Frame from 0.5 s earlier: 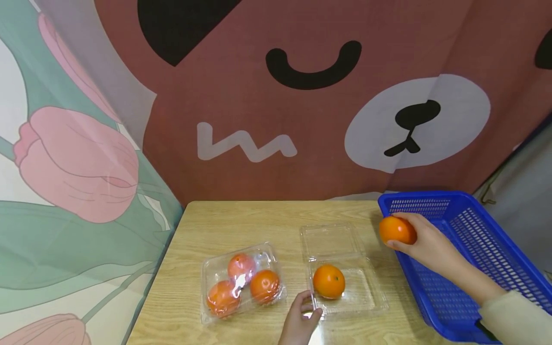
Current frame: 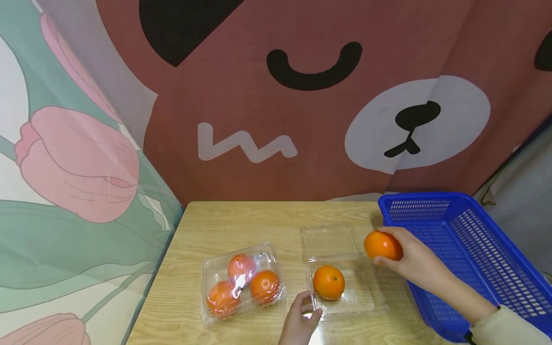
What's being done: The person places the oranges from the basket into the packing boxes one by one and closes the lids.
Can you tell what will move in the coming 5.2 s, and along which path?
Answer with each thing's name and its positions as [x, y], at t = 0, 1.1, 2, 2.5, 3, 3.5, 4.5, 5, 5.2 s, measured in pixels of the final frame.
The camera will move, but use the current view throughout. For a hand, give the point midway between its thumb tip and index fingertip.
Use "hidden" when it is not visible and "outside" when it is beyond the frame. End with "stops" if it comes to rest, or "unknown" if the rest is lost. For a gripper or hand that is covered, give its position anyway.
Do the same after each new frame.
orange: [382, 246] [360, 285] [356, 292] [357, 292] [362, 293] stops
right hand: [378, 245] [357, 286] [354, 294] [353, 293] [346, 270] [346, 244] [355, 237] unknown

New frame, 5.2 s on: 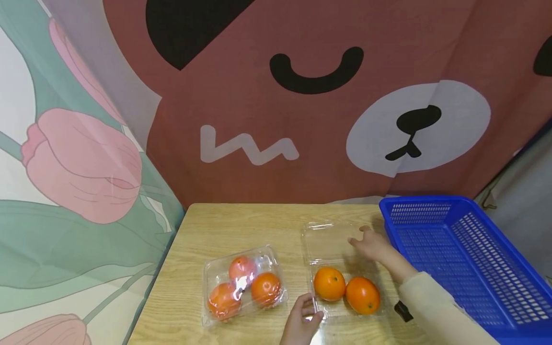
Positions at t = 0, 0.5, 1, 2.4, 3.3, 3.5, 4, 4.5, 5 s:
clear plastic clamshell box: [344, 273] [344, 270] [345, 272] [349, 287] stops
right hand: [360, 235] [366, 232] [369, 234] [393, 290] [393, 310] [391, 311] [389, 314] [389, 311] [391, 306]

